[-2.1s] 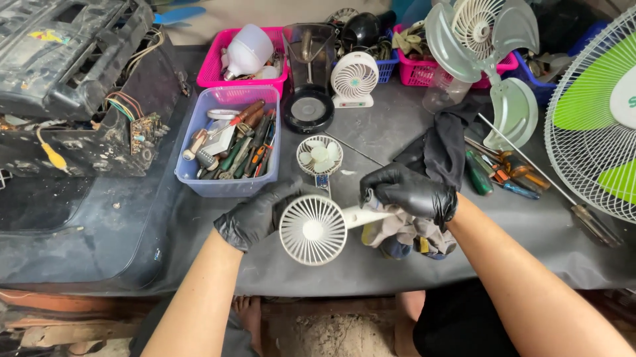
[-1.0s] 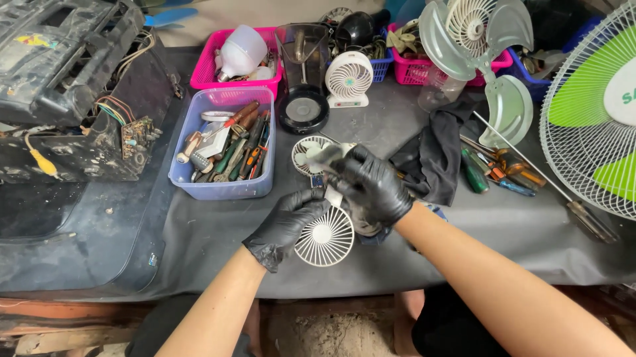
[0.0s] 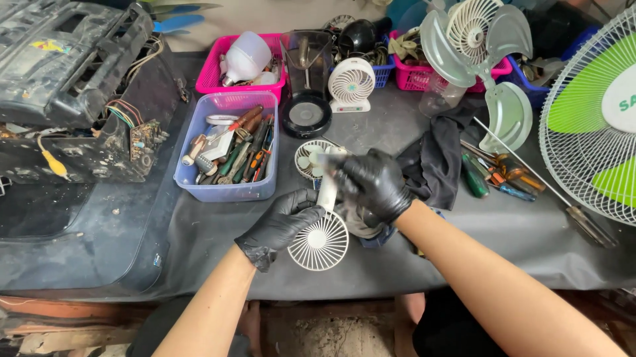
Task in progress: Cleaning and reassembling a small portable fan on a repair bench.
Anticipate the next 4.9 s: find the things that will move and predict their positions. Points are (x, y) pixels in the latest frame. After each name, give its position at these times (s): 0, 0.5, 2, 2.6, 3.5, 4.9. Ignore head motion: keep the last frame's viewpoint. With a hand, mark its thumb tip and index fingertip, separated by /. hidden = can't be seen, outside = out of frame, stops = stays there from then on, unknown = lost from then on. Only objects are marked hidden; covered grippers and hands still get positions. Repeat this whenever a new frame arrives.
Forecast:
white fan grille cover with half handle: (318, 235) (316, 233) (317, 204) (316, 229) (326, 234) (323, 246)
gray rag with yellow and blue trim: (370, 226) (372, 231) (374, 217) (378, 226) (385, 227) (377, 218)
left hand: (323, 210)/(326, 203) (322, 206)/(326, 199) (318, 211)/(315, 202) (318, 206)/(317, 203) (329, 208)/(327, 206) (331, 220)/(330, 216)
right hand: (338, 182)/(333, 173) (335, 188)/(338, 193) (332, 175)/(330, 159) (327, 176)/(329, 175) (331, 170)/(336, 175) (330, 176)/(336, 178)

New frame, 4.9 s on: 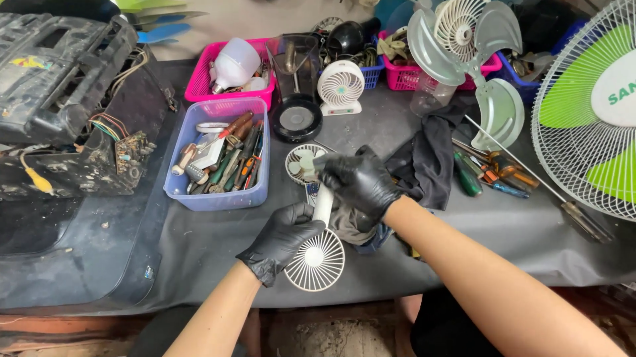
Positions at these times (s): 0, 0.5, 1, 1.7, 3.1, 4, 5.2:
white fan grille cover with half handle: (315, 253) (283, 245) (272, 249) (266, 244) (258, 233) stops
white handheld fan body with blades: (306, 167) (306, 167) (306, 167) (317, 159) (287, 156) (301, 160) (330, 197)
gray rag with yellow and blue trim: (358, 226) (386, 209) (411, 234) (411, 234) (411, 234) (425, 228) (397, 217)
left hand: (324, 226)/(323, 222) (295, 228)/(293, 222) (288, 223)/(278, 217) (284, 221)/(277, 213) (316, 187)/(314, 182) (300, 201)/(304, 190) (334, 212)/(334, 203)
right hand: (320, 182)/(327, 184) (386, 150)/(395, 147) (331, 211)/(349, 207) (336, 200)/(356, 202) (313, 225)/(322, 222) (416, 204)/(420, 192) (344, 197)/(343, 179)

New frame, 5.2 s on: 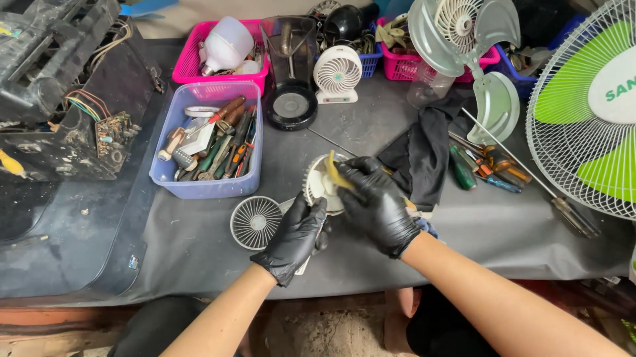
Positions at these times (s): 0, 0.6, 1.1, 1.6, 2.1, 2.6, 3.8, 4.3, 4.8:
white handheld fan body with blades: (324, 185) (309, 180) (304, 175) (309, 180) (312, 176) (299, 172) (306, 184) (300, 174) (320, 162)
gray rag with yellow and blue trim: (397, 206) (374, 240) (378, 232) (367, 241) (365, 255) (361, 247) (360, 256) (355, 214) (370, 193)
left hand: (326, 202)/(326, 192) (311, 193)/(314, 193) (306, 188)/(312, 202) (308, 195)/(309, 195) (308, 193)/(307, 193) (299, 190)/(303, 180) (306, 197)/(308, 186) (306, 193)/(305, 184) (321, 196)/(297, 162)
right hand: (338, 186)/(337, 167) (328, 195)/(324, 185) (348, 192)/(340, 186) (326, 206)/(324, 196) (313, 212)/(302, 195) (335, 199)/(318, 191) (324, 191)/(307, 180) (351, 163)/(343, 156) (390, 126)/(395, 115)

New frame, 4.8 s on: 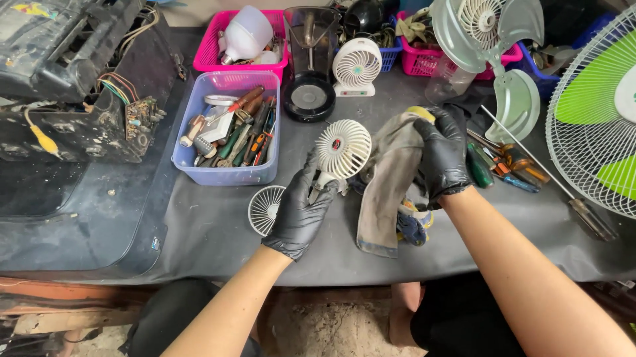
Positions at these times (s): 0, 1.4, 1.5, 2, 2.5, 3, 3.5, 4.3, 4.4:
white handheld fan body with blades: (341, 152) (309, 130) (309, 130) (309, 129) (281, 117) (263, 120) (258, 121) (274, 132) (276, 128)
gray rag with yellow and blue trim: (392, 183) (473, 155) (476, 153) (404, 197) (386, 195) (389, 201) (388, 200) (392, 196) (392, 197)
left hand: (341, 186)/(318, 151) (302, 162)/(303, 160) (299, 161)/(306, 164) (320, 167)/(320, 156) (295, 156)/(293, 142) (290, 155)/(283, 142) (291, 155)/(282, 141) (304, 165)/(294, 151) (304, 165)/(295, 152)
right hand: (411, 119)/(417, 108) (555, 107)/(562, 94) (532, 109)/(541, 96) (340, 188)/(326, 164) (313, 213)/(305, 198) (313, 224)/(312, 221) (334, 194)/(331, 196) (327, 208)/(317, 188) (323, 218)/(313, 190)

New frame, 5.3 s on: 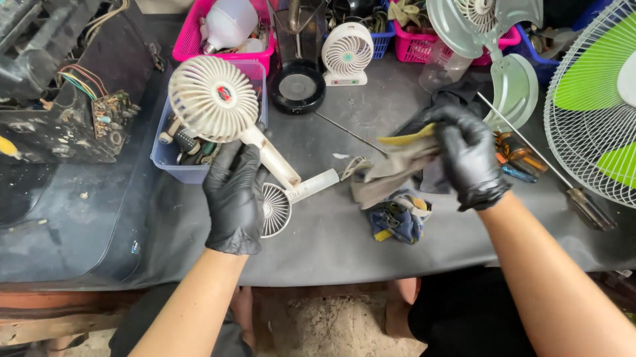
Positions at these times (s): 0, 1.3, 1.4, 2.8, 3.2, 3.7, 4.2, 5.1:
white handheld fan body with blades: (218, 104) (246, 120) (249, 123) (244, 110) (262, 120) (268, 111) (253, 128) (262, 113)
gray rag with yellow and blue trim: (396, 178) (412, 214) (411, 218) (407, 216) (418, 212) (443, 205) stops
gray wrist strap: (352, 168) (349, 153) (350, 158) (350, 184) (350, 184) hidden hidden hidden
left hand: (260, 141)/(248, 124) (277, 168)/(266, 148) (277, 168)/(266, 151) (271, 152)/(262, 136) (291, 156)/(279, 145) (305, 158)/(283, 141) (308, 178)/(285, 154) (307, 145)/(302, 136)
right hand: (441, 127)/(428, 122) (370, 163)/(353, 145) (363, 166)/(353, 151) (357, 152)/(351, 143) (337, 151)/(333, 143) (303, 182)/(308, 182) (294, 182)/(290, 169) (315, 171)/(310, 165)

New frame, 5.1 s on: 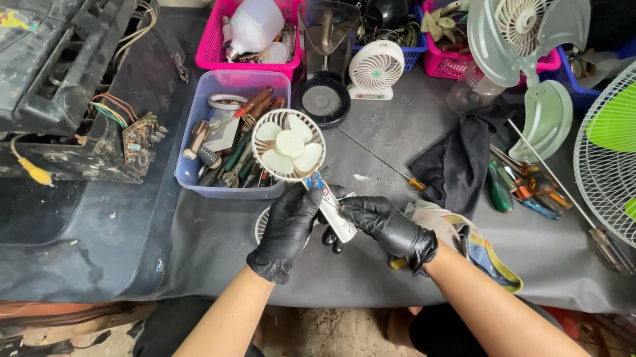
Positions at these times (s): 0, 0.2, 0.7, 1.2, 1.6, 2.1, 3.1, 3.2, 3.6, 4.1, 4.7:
white handheld fan body with blades: (291, 150) (287, 144) (308, 150) (311, 147) (325, 151) (333, 162) (289, 137) (289, 137) (306, 143) (309, 144) (325, 156)
left hand: (335, 185)/(329, 173) (316, 184)/(313, 170) (339, 200)/(332, 177) (337, 203)/(331, 176) (343, 209)/(335, 180) (346, 214)/(339, 188) (323, 192)/(312, 168) (324, 194)/(312, 169) (339, 199)/(325, 173) (336, 200)/(326, 176) (341, 207)/(337, 185)
right hand: (340, 212)/(336, 204) (338, 207)/(342, 201) (338, 201)/(342, 197) (341, 198)/(343, 199) (340, 199)/(345, 196) (335, 198)/(341, 200) (334, 215)/(337, 209) (330, 218)/(334, 210) (334, 212)/(334, 212) (339, 207)/(342, 214) (347, 190)/(347, 194)

